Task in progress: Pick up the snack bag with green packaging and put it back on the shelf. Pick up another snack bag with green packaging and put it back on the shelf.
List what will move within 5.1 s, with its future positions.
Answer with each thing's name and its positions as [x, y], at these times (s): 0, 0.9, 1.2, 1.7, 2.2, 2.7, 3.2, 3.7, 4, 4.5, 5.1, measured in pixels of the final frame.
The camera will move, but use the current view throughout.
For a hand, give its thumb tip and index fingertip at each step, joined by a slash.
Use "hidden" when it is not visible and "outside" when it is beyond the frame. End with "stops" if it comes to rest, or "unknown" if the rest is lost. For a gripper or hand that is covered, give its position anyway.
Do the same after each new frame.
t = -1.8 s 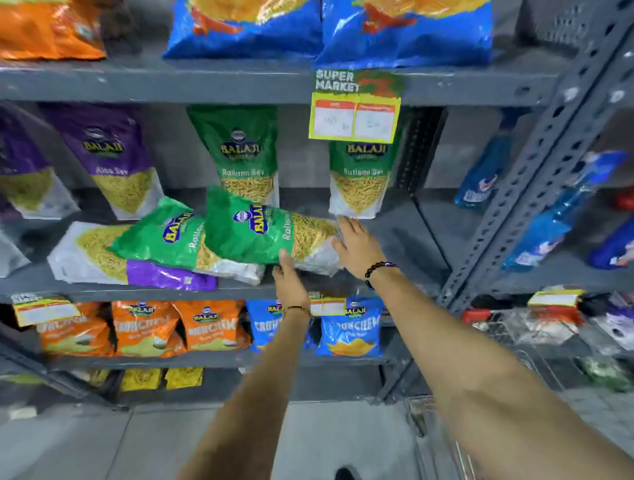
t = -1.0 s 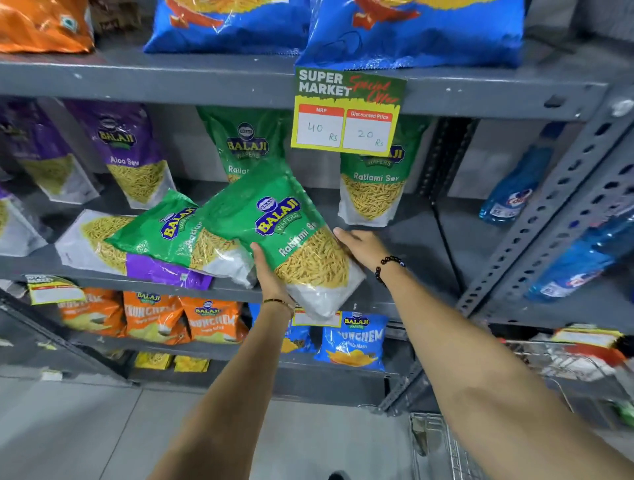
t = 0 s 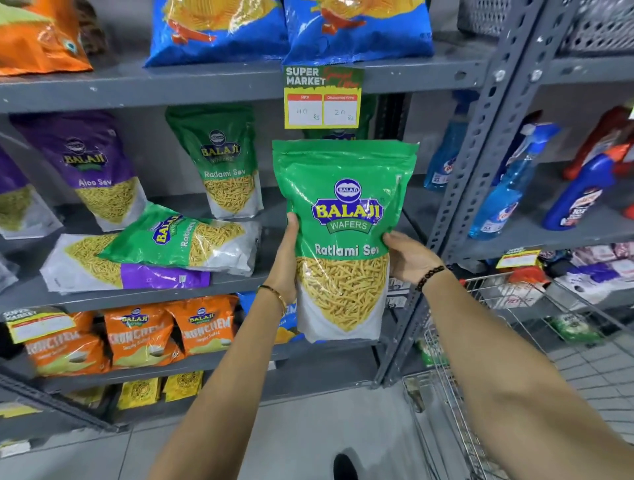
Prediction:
green Balaji Ratlami Sev bag: [344, 240] [357, 190] [358, 192] stops
green Balaji Ratlami Sev bag: [183, 241] [183, 241] [183, 241] [183, 241] [185, 239] [192, 242] [199, 224] [176, 223] [187, 221] [235, 195] [237, 195]
left hand: [297, 214]/[321, 216] [325, 179]/[336, 176] [320, 193]/[323, 190] [228, 263]/[241, 275] [184, 249]/[202, 264] [179, 255]/[198, 268] [165, 234]/[187, 245] [125, 227]/[156, 236] [146, 224]/[173, 232] [202, 202]/[212, 199] [156, 209]/[158, 211]
right hand: [374, 238]/[362, 236] [385, 186]/[381, 180] [389, 194]/[389, 187] [305, 247]/[305, 244] [224, 211]/[230, 211] [208, 223]/[224, 224] [241, 226]/[234, 234] [238, 241]/[233, 242] [244, 237]/[241, 234] [274, 208]/[271, 203] [279, 224]/[288, 217]

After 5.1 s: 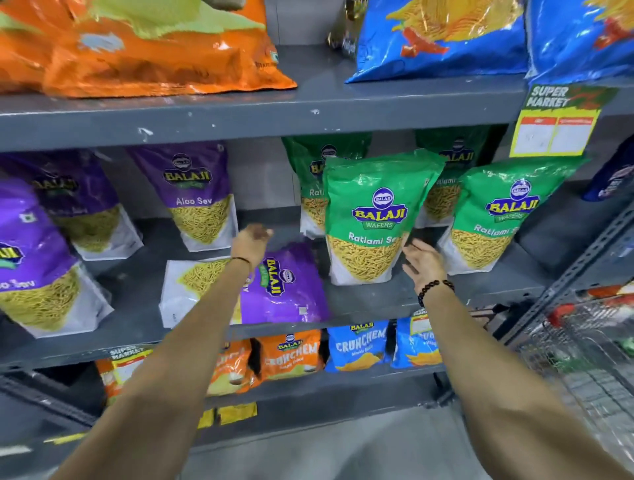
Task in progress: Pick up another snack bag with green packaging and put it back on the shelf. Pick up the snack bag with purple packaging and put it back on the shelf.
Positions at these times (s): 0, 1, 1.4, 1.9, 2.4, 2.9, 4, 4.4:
purple Balaji Aloo Sev bag: [246, 289] [226, 300] [197, 281] [109, 286] [164, 241] [188, 234] [175, 245] [175, 245]
left hand: [269, 233]/[264, 233] [207, 284]/[200, 276] [174, 301]/[166, 308] [117, 332]/[115, 312] [160, 287]/[157, 267] [180, 285]/[173, 267] [171, 309]/[165, 300] [173, 307]/[167, 294]
right hand: [405, 249]/[407, 241] [248, 322]/[242, 328] [234, 297]/[238, 297] [188, 290]/[192, 268] [226, 249]/[225, 244] [240, 268]/[238, 246] [217, 300]/[231, 278] [218, 299]/[232, 280]

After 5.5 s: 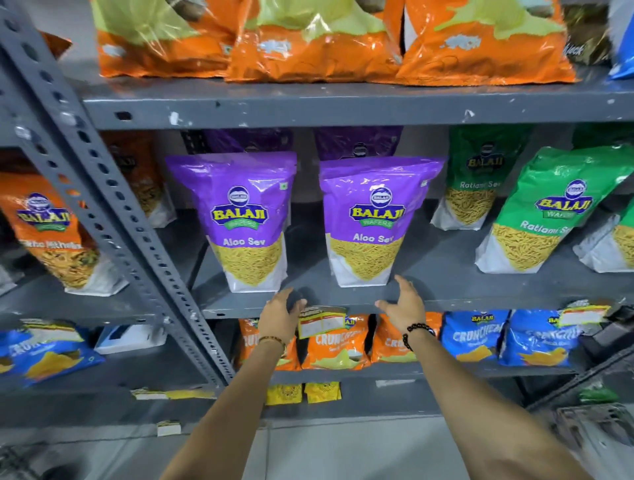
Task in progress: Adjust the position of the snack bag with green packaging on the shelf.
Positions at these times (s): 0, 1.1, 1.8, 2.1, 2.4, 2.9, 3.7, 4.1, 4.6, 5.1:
green Balaji Ratlami Sev bag: [550, 211] [550, 211] [550, 211] [550, 211] [550, 211] [550, 211] [521, 211] [525, 214] stops
left hand: [303, 300]/[292, 289] [249, 291]/[228, 272] [245, 294]/[224, 274] [248, 307]/[223, 287] [306, 312]/[288, 293] [459, 285]/[431, 266] [484, 267]/[462, 254] [482, 272]/[462, 261] stops
right hand: [376, 301]/[396, 276] [268, 289]/[279, 266] [270, 290]/[284, 267] [294, 304]/[307, 270] [365, 310]/[382, 287] [517, 284]/[551, 270] [520, 266]/[520, 256] [521, 270]/[519, 257] [521, 275]/[519, 260] [517, 274]/[516, 262]

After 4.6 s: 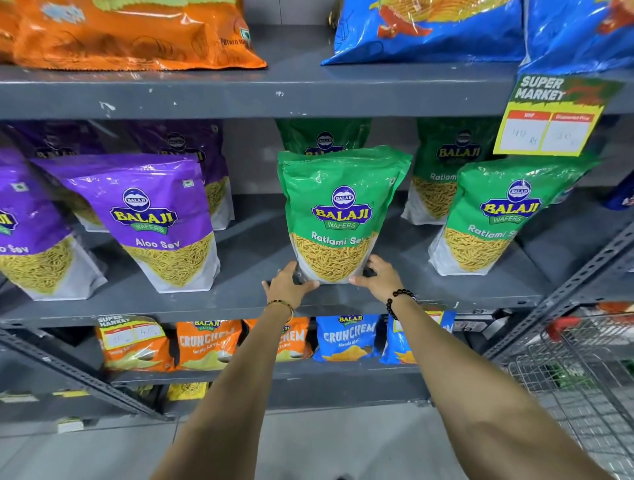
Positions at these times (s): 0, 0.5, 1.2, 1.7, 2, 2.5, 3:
left hand: [316, 278]/[300, 266] [313, 279]/[300, 267] [315, 302]/[297, 285] [417, 301]/[398, 280] [452, 282]/[417, 256] [446, 278]/[423, 257] [450, 273]/[427, 257]
right hand: [349, 279]/[356, 262] [345, 278]/[353, 264] [379, 298]/[387, 269] [475, 291]/[496, 276] [480, 276]/[499, 250] [477, 275]/[482, 248] [480, 273]/[488, 247]

